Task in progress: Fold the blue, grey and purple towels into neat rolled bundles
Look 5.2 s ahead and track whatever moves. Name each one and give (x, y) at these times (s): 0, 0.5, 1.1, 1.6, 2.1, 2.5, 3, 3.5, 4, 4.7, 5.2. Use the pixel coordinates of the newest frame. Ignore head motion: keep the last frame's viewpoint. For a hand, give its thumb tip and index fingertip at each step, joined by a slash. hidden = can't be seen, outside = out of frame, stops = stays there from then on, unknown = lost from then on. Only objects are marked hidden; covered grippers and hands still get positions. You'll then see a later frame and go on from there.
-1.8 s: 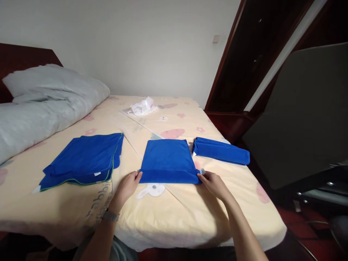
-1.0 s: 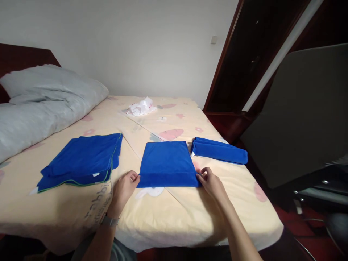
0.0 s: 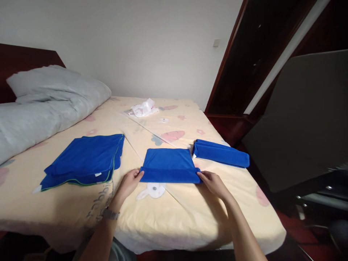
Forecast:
blue towel: (170, 167) (169, 166) (169, 166) (169, 170) (168, 170) (170, 168) (170, 171) (171, 174) (171, 168) (172, 177) (172, 176)
left hand: (144, 171)/(141, 176) (143, 172)/(140, 175) (144, 169)/(139, 169) (143, 173)/(140, 172) (140, 185)/(146, 177) (144, 168)/(143, 172) (146, 169)/(141, 175) (143, 176)/(144, 172) (145, 171)/(145, 171) (148, 170)/(145, 174) (149, 172)/(144, 171)
right hand: (197, 171)/(196, 176) (197, 170)/(196, 172) (197, 167)/(198, 173) (196, 172)/(197, 174) (197, 182)/(193, 174) (197, 168)/(198, 174) (196, 171)/(200, 174) (201, 185)/(196, 175) (198, 171)/(197, 166) (197, 173)/(199, 174) (200, 171)/(201, 167)

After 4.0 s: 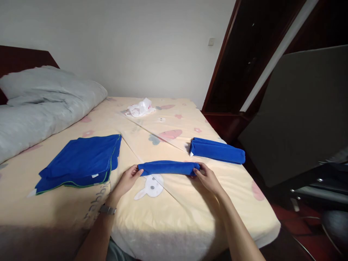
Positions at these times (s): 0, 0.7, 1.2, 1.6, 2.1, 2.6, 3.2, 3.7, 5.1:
blue towel: (169, 167) (169, 176) (169, 175) (204, 157) (213, 146) (219, 148) stops
blue towel: (83, 157) (83, 157) (83, 157) (83, 157) (83, 157) (83, 157) (88, 158) (129, 182) (158, 180)
left hand: (143, 171)/(143, 171) (145, 170)/(142, 174) (146, 172)/(141, 171) (171, 154)/(165, 151) (194, 145)/(194, 145) (156, 163)/(158, 156) (99, 167)/(101, 165) (162, 197)/(164, 196) (128, 170)/(126, 169)
right hand: (195, 169)/(194, 164) (194, 172)/(197, 172) (197, 169)/(198, 166) (237, 152)/(239, 147) (235, 143)/(233, 141) (256, 172)/(254, 165) (156, 196)/(152, 199) (164, 197)/(161, 192) (202, 187)/(199, 181)

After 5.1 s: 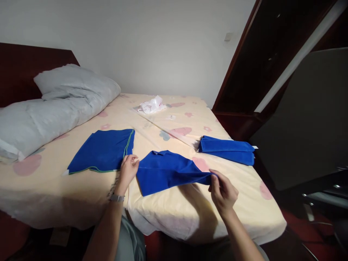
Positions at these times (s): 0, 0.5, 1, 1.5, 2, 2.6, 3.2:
blue towel: (167, 172) (162, 179) (166, 188) (171, 200) (184, 76) (170, 156) (172, 157)
left hand: (144, 159)/(142, 159) (184, 223)/(188, 215) unknown
right hand: (212, 178)/(209, 172) (178, 227)/(178, 211) unknown

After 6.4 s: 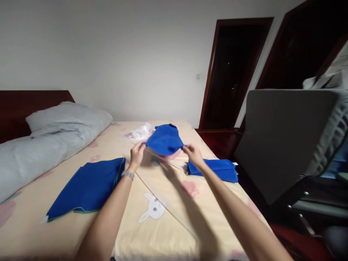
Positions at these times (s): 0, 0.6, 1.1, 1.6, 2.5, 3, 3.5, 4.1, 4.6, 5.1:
blue towel: (165, 140) (166, 187) (168, 185) (168, 187) (168, 186) (167, 185) (167, 185) (168, 179) (168, 183) (168, 182)
left hand: (145, 145)/(147, 143) (137, 210)/(137, 214) (144, 211)/(138, 221) (145, 215)/(140, 224) (142, 215)/(139, 221) (152, 224)/(155, 216) (139, 226)/(147, 219) (145, 206)/(144, 210) (143, 207)/(141, 209) (142, 207)/(142, 205)
right hand: (182, 146)/(185, 151) (197, 213)/(205, 222) (196, 210)/(199, 217) (199, 215)/(202, 220) (200, 212)/(202, 215) (190, 210)/(186, 210) (196, 221)/(190, 216) (197, 199)/(197, 202) (196, 203)/(198, 205) (198, 203)/(195, 201)

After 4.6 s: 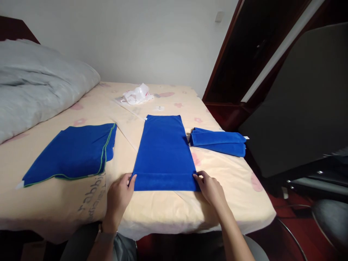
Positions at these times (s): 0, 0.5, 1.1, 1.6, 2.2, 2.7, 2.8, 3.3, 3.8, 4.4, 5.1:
blue towel: (165, 153) (165, 152) (164, 151) (163, 154) (164, 159) (164, 160) (164, 161) (164, 160) (164, 159) (163, 165) (164, 159)
left hand: (135, 176)/(133, 178) (133, 177)/(133, 176) (135, 181)/(138, 175) (131, 173)/(131, 173) (135, 182)/(126, 192) (136, 188)/(123, 198) (135, 189)/(123, 200) (136, 186)/(125, 195) (136, 181)/(130, 181) (131, 187)/(132, 187) (131, 182)/(132, 183)
right hand: (195, 174)/(196, 176) (198, 175)/(195, 172) (194, 176)/(191, 172) (201, 170)/(197, 170) (196, 178)/(197, 177) (195, 182)/(195, 175) (195, 184)/(194, 176) (195, 182)/(195, 172) (195, 177)/(197, 174) (195, 187)/(194, 188) (198, 176)/(197, 179)

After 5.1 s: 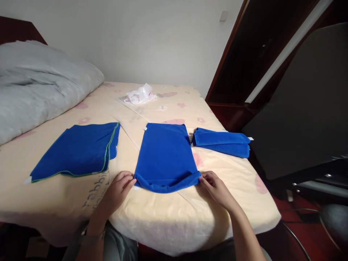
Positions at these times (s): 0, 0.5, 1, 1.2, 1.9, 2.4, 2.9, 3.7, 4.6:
blue towel: (166, 159) (166, 154) (167, 156) (167, 156) (166, 159) (166, 155) (168, 160) (167, 160) (167, 170)
left hand: (134, 180)/(135, 182) (137, 175)/(133, 169) (138, 176)/(136, 174) (139, 175)/(137, 173) (133, 180)/(137, 174) (135, 175)/(135, 168) (140, 176)/(135, 169) (137, 185)/(144, 172) (137, 186)/(136, 173)
right hand: (201, 176)/(199, 179) (196, 175)/(198, 167) (201, 176)/(201, 170) (198, 173)/(201, 170) (199, 178)/(195, 173) (200, 172)/(196, 168) (200, 174)/(200, 169) (197, 185)/(191, 170) (203, 192)/(194, 180)

